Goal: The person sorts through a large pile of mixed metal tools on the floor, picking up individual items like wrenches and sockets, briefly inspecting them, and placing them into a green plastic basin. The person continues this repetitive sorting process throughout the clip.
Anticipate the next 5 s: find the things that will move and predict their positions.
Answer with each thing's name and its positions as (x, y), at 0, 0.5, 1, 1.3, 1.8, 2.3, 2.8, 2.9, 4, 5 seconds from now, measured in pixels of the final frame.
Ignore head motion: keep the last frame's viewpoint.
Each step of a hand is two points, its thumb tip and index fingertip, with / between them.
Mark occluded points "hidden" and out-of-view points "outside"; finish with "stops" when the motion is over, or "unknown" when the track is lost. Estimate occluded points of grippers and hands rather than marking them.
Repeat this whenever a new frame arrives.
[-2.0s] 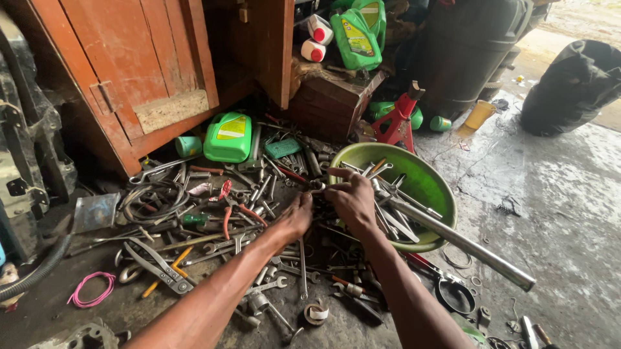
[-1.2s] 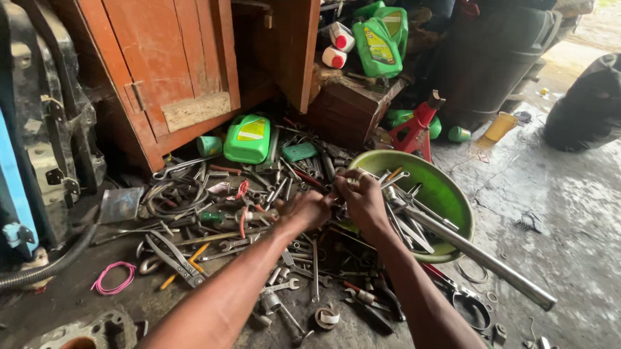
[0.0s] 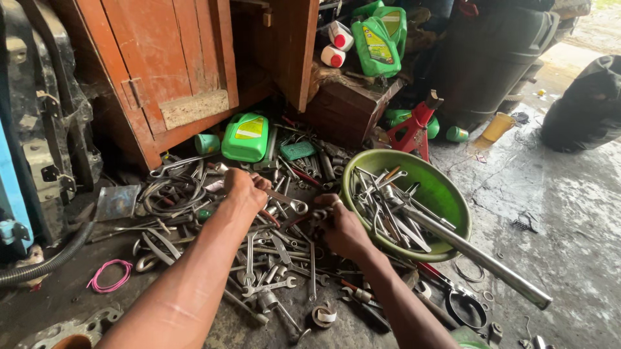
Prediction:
steel combination wrench: (276, 196) (273, 193) (278, 195) (278, 201) (232, 177) (262, 196) (259, 195) (261, 196) (369, 190) hidden
dark metal camshaft: (320, 215) (310, 209) (313, 211) (314, 216) (317, 196) (318, 212) (302, 191) (300, 185) (408, 181) (355, 208)
slim steel combination wrench: (312, 269) (312, 269) (312, 269) (312, 269) (312, 269) (312, 269) (312, 269) (312, 269) (312, 269) (323, 258)
left hand: (241, 173)/(248, 178) (243, 182)/(246, 183) (249, 185)/(254, 184) (241, 188)/(250, 188) (212, 156)/(232, 163) (207, 179)/(229, 181) (207, 175)/(229, 178) (206, 173)/(231, 175) (318, 184)/(332, 208) (323, 256)/(310, 247)
right hand: (319, 214)/(316, 201) (311, 204)/(302, 215) (313, 199)/(306, 190) (315, 199)/(307, 187) (316, 168)/(311, 179) (314, 218)/(317, 211) (294, 211)/(296, 190) (294, 214)/(293, 199) (401, 194)/(401, 196) (363, 214)/(359, 205)

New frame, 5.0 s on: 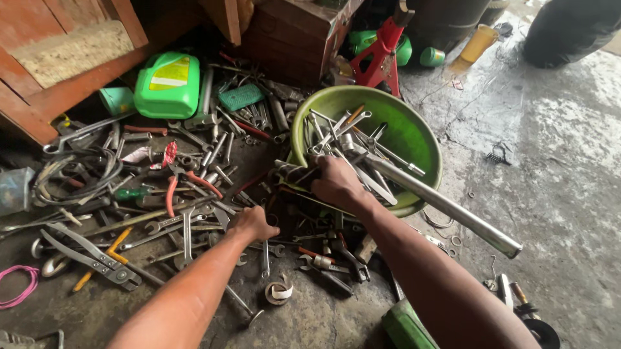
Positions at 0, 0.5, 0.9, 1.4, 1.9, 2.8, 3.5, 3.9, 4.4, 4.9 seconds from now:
dark metal camshaft: (306, 175) (326, 166) (297, 171) (306, 111) (268, 116) (246, 176) (332, 184) (309, 201) (277, 209) (268, 209)
slim steel combination wrench: (266, 246) (266, 219) (266, 209) (254, 226) (200, 214) (199, 153) (185, 173) (212, 168) (225, 169) (232, 174)
left hand: (276, 233)/(261, 222) (269, 218)/(266, 222) (276, 190)/(278, 191) (266, 171)/(284, 186) (166, 170)/(244, 183) (250, 153)/(253, 160) (196, 149)/(196, 148) (241, 150)/(248, 149) (242, 153)/(246, 145) (253, 158)/(259, 148)
right hand: (316, 182)/(312, 170) (327, 172)/(325, 173) (282, 168)/(281, 171) (287, 107)/(302, 99) (256, 117)/(279, 89) (245, 195)/(243, 153) (316, 161)/(315, 164) (280, 183)/(280, 170) (282, 181)/(276, 175) (270, 180)/(266, 172)

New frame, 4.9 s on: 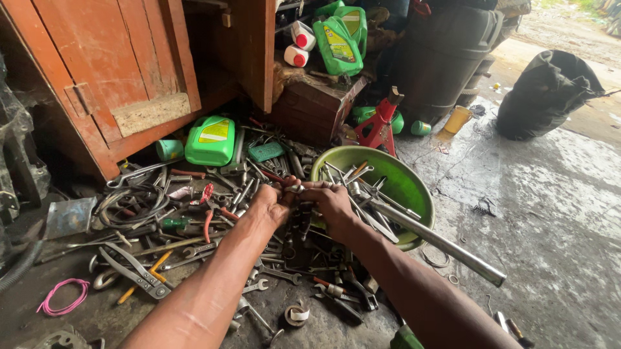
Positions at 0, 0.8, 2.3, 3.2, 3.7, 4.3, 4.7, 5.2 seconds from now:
dark metal camshaft: (303, 213) (296, 215) (298, 212) (326, 221) (332, 223) (321, 217) (319, 216) (301, 223)
slim steel combination wrench: (279, 189) (278, 190) (263, 192) (273, 203) (287, 201) (288, 223) (285, 220) (281, 210)
left hand: (283, 188)/(288, 180) (274, 187)/(280, 181) (269, 197)/(269, 192) (281, 181)/(288, 188) (295, 189)/(295, 190) (301, 189)/(306, 192) (297, 189)/(300, 192) (289, 195)/(290, 203)
right hand: (305, 193)/(303, 188) (302, 191)/(293, 188) (292, 225)/(289, 198) (323, 198)/(326, 204) (315, 194)/(319, 199) (315, 183)/(316, 181) (309, 184)/(309, 185) (306, 195)/(303, 188)

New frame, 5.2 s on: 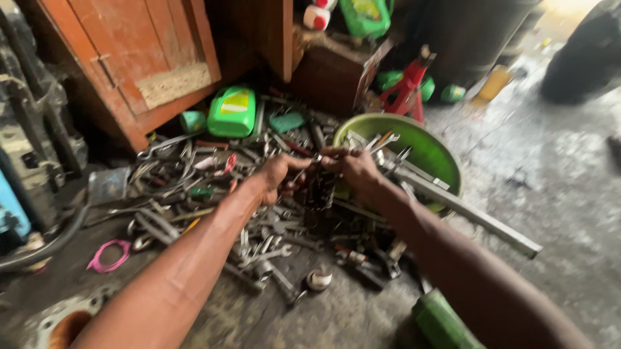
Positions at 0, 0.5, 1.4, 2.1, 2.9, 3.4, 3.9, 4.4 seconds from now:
dark metal camshaft: (319, 189) (318, 189) (315, 187) (310, 192) (354, 173) (373, 172) (401, 167) (327, 179)
slim steel combination wrench: (299, 175) (300, 173) (296, 173) (298, 176) (289, 184) (338, 153) hidden hidden
left hand: (307, 161)/(309, 169) (304, 159)/(304, 167) (305, 169)/(299, 179) (301, 178)/(304, 179) (281, 139)/(285, 143) (307, 168)/(298, 176) (248, 220)/(242, 214) (248, 223)/(246, 223)
right hand: (324, 160)/(322, 153) (321, 157)/(315, 155) (317, 172)/(311, 162) (313, 153)/(310, 161) (341, 182)/(347, 193) (362, 172)/(357, 176) (397, 171)/(398, 165) (324, 183)/(330, 177)

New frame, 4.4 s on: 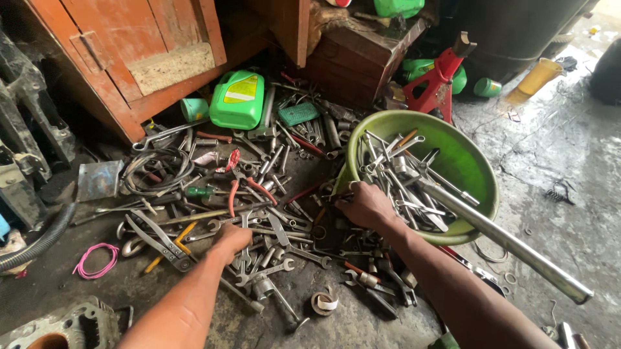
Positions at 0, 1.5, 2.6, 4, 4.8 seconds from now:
dark metal camshaft: (342, 199) (359, 144) (318, 190) (315, 191) (312, 188)
large steel combination wrench: (244, 238) (337, 192) (291, 190) (281, 168) (249, 166)
left hand: (248, 238)/(246, 238) (294, 164)/(340, 176) (281, 160)/(293, 167) (282, 162)/(281, 162) (239, 151)/(237, 159)
right hand: (338, 204)/(345, 196) (359, 130)/(344, 150) (310, 203)/(325, 208) (306, 205)/(310, 207) (306, 201)/(306, 196)

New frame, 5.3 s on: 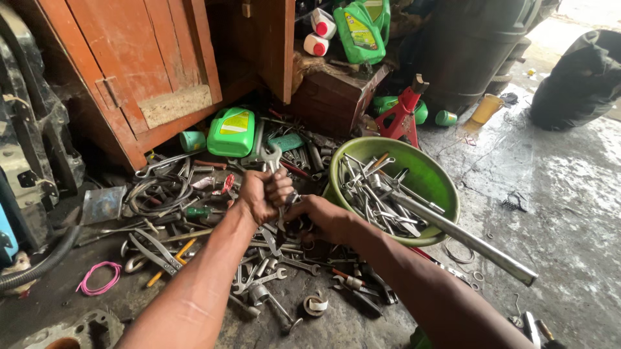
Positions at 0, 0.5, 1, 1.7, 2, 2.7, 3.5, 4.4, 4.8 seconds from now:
dark metal camshaft: (294, 206) (355, 172) (320, 197) (327, 190) (333, 184) (338, 196) (419, 194) hidden hidden
large steel combination wrench: (278, 186) (280, 201) (295, 200) (310, 197) (314, 201) (300, 206) (408, 188) (396, 213) (396, 213)
left hand: (275, 173)/(274, 176) (284, 187)/(291, 205) (295, 204)/(301, 209) (306, 206)/(307, 212) (305, 212)/(308, 208) (289, 212)/(292, 217) (325, 196)/(324, 206) (318, 222)/(314, 226) (303, 204)/(295, 215)
right hand: (287, 214)/(289, 217) (344, 178)/(342, 181) (315, 202)/(326, 206) (332, 199)/(335, 200) (331, 189)/(338, 186) (340, 207)/(332, 200) (405, 193)/(403, 195) (348, 238)/(349, 242) (345, 232)/(349, 235)

